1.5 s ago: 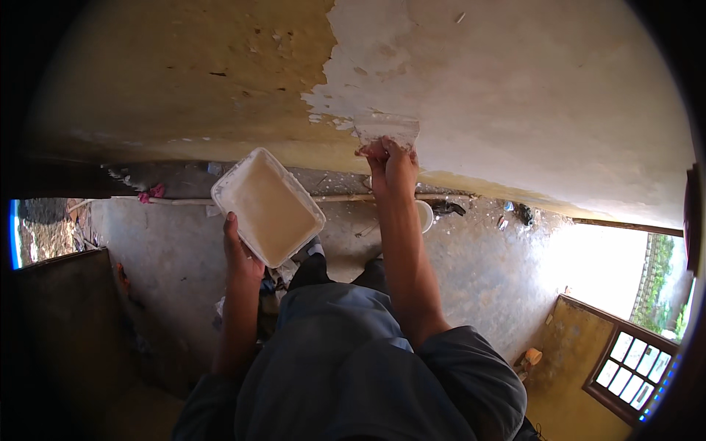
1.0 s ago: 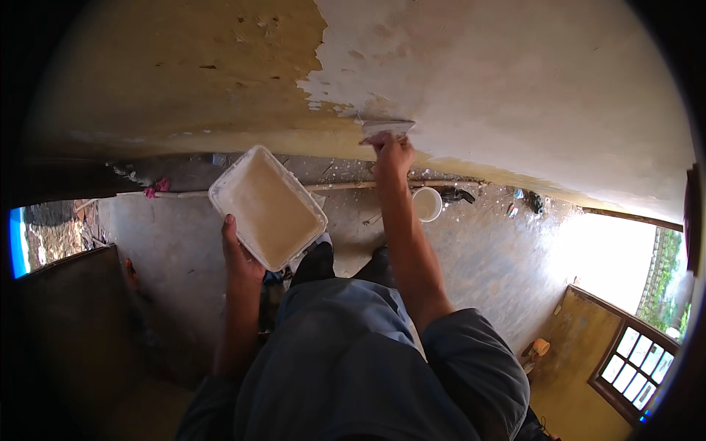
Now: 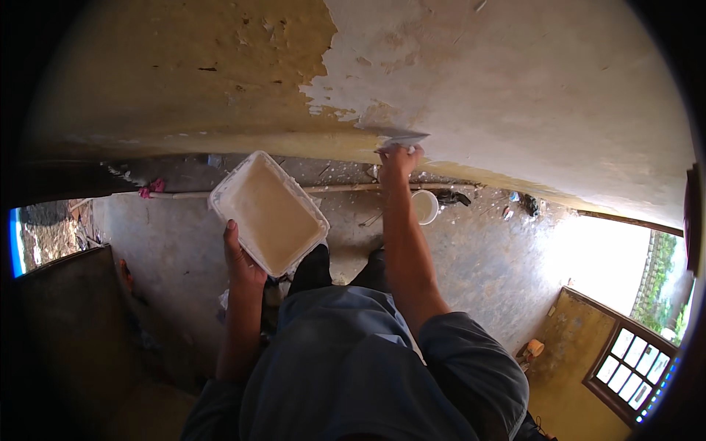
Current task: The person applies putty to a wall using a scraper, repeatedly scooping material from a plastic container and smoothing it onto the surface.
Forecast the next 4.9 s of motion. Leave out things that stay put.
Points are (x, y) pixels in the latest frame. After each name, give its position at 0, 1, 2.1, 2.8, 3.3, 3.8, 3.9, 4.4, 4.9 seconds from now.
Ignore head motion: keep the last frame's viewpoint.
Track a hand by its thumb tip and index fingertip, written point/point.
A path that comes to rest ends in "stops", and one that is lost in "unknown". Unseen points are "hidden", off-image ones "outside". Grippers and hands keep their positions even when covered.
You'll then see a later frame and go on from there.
flat wide putty scraper: (403, 141) (375, 139) (341, 123) (325, 144) (350, 158) (359, 133) (365, 135) (372, 147) (413, 156)
right hand: (391, 146)/(402, 142) (375, 148)/(379, 141) (338, 140)/(359, 132) (329, 156)/(344, 144) (345, 159)/(343, 158) (356, 139)/(355, 138) (365, 141)/(363, 140) (368, 149)/(368, 149) (407, 160)/(407, 161)

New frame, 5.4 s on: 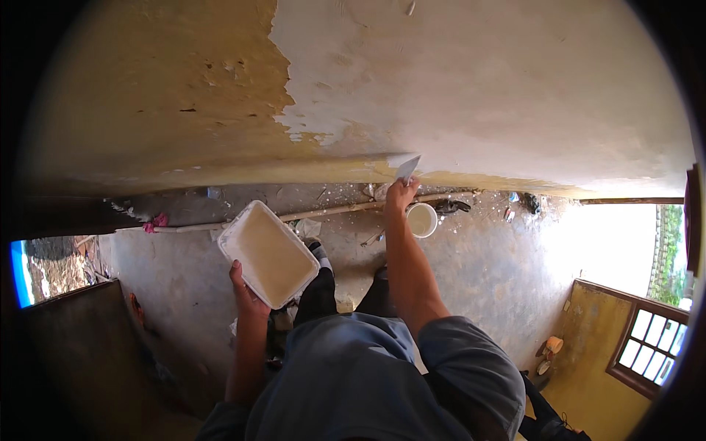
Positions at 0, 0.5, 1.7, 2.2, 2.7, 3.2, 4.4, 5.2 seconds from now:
white rectangular plastic putty container: (268, 254) (272, 254) (270, 250) (346, 224) (368, 210) (334, 201) (245, 254) (251, 254)
flat wide putty scraper: (407, 170) (426, 175) (325, 141) (369, 212) (364, 204) (384, 190) (327, 178) (347, 147)
left hand: (234, 262)/(250, 246) (236, 263)/(252, 248) (235, 260)/(254, 242) (313, 220)/(325, 211) (344, 202)/(349, 193) (296, 200)/(311, 191) (212, 269)/(228, 254) (219, 269)/(233, 252)
right hand: (387, 178)/(395, 175) (408, 179)/(413, 176) (317, 162)/(337, 151) (386, 208)/(392, 180) (379, 207)/(383, 185) (402, 189)/(402, 179) (330, 184)/(327, 183) (354, 149)/(349, 147)

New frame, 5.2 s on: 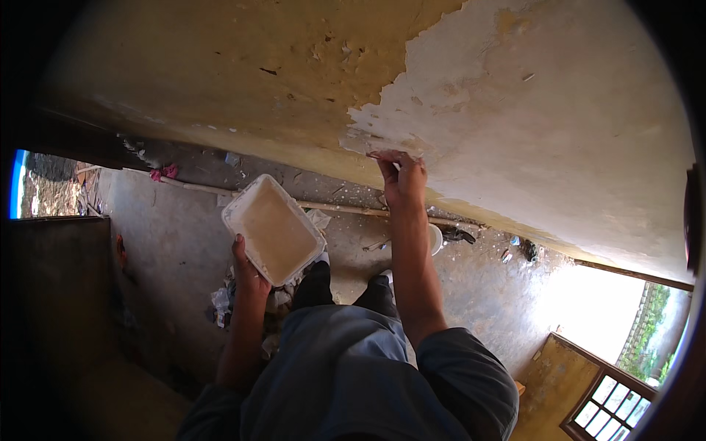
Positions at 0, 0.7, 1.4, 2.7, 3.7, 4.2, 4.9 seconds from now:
white rectangular plastic putty container: (274, 229) (282, 228) (287, 226) (280, 234) stops
flat wide putty scraper: (394, 152) (400, 170) (425, 185) (361, 161) (377, 157) (365, 141) (374, 180)
left hand: (238, 235)/(254, 222) (246, 232)/(261, 219) (249, 228)/(268, 214) (243, 238)/(261, 223) stops
right hand: (399, 156)/(396, 152) (402, 184)/(407, 178) (427, 180)/(431, 181) (346, 166)/(367, 161) (376, 159)/(375, 156) (368, 155)/(368, 145) (376, 184)/(375, 184)

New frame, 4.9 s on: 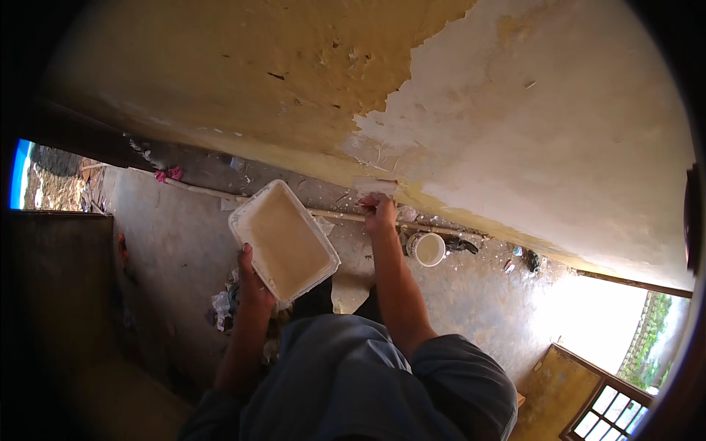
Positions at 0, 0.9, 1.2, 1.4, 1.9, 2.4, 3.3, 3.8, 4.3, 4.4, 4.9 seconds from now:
white rectangular plastic putty container: (284, 240) (285, 242) (286, 243) (286, 243) (284, 242) (287, 241) (281, 244) (277, 244) (273, 244) (270, 248) (275, 241)
flat wide putty scraper: (375, 190) (395, 160) (407, 199) (406, 175) (416, 177) (426, 190) (390, 195) (348, 170) (370, 170) (342, 167) (355, 160)
right hand: (377, 193)/(376, 194) (395, 173)/(394, 167) (403, 197)/(406, 192) (401, 180)/(408, 173) (390, 177)/(410, 179) (427, 194)/(428, 189) (376, 198)/(392, 189) (350, 189)/(362, 176) (355, 175)/(377, 172) (334, 184)/(354, 175) (338, 168)/(360, 163)

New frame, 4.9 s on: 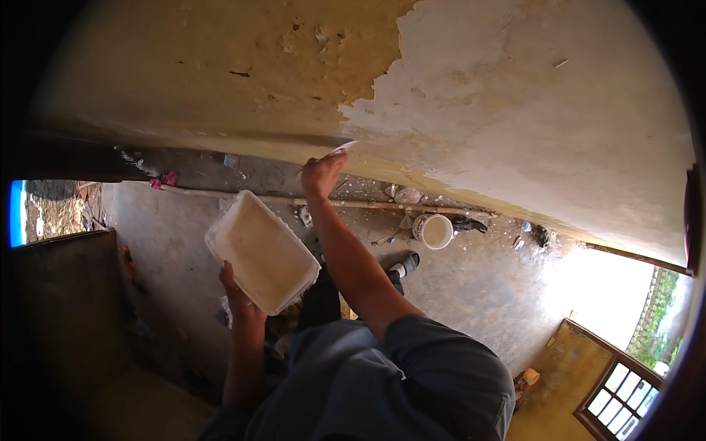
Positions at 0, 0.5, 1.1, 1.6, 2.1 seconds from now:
flat wide putty scraper: (340, 150) (388, 148) (384, 186) (398, 180) (435, 202)
right hand: (323, 162)/(345, 152) (391, 167)/(388, 165) (381, 182)/(380, 180) (404, 177)/(403, 177) (419, 188)/(436, 192)

